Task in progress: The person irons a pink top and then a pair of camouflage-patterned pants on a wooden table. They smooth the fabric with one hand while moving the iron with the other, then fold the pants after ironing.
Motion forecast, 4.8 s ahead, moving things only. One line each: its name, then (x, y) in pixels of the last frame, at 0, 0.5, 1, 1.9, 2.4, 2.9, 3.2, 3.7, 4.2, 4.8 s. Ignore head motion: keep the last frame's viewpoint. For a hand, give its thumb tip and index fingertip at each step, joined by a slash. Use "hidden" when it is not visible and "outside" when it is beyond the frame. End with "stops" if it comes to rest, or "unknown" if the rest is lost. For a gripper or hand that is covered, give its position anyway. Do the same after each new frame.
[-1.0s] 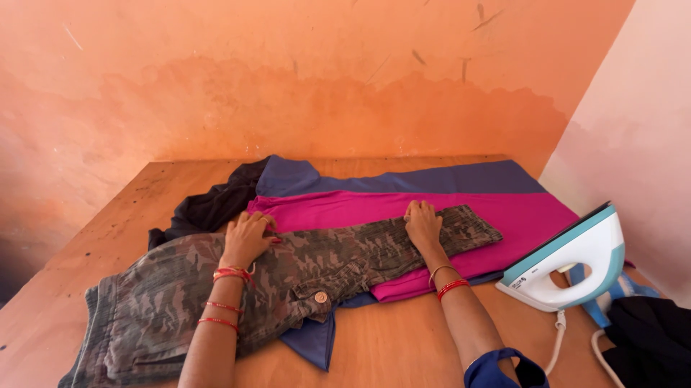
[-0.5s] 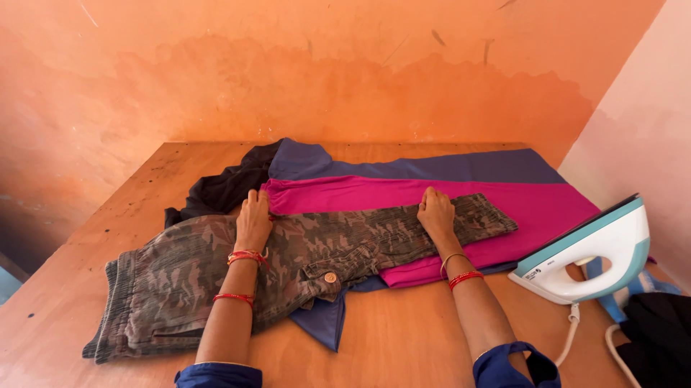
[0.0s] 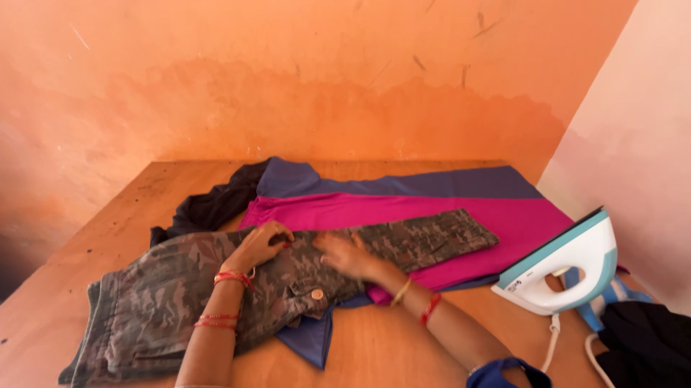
white and teal clothes iron: (564, 267) (564, 267) (564, 267) (540, 253) (368, 250) (315, 236) (364, 238) (453, 241) (430, 248) (455, 224)
left hand: (282, 244)/(290, 237) (281, 246)/(292, 239) (287, 250)/(288, 234) (298, 264)/(286, 239) (260, 251)/(246, 232) (261, 253)/(254, 231) (272, 252)/(257, 231) (273, 249)/(257, 230) (361, 254)/(350, 245) (380, 275)/(355, 237)
right hand: (322, 260)/(316, 241) (438, 221)/(461, 209) (410, 261)/(421, 238) (559, 265)/(557, 262) (345, 238)/(364, 228) (293, 234)/(308, 218) (341, 235)/(351, 221) (430, 230)/(446, 216) (414, 248)/(415, 234) (433, 213)/(446, 200)

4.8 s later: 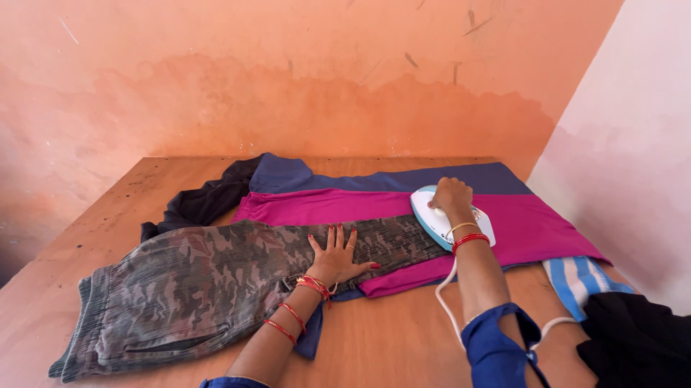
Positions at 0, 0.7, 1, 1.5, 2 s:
white and teal clothes iron: (450, 218) (475, 237) (474, 217) (479, 234) (496, 244)
left hand: (377, 267)/(352, 230) (381, 272)/(353, 229) (377, 272)/(350, 229) (378, 270)/(352, 231) (307, 317)/(302, 272)
right hand: (429, 207)/(441, 194) (452, 224)/(466, 215) (453, 203)/(465, 192) (458, 224)/(470, 213) (470, 244)/(479, 232)

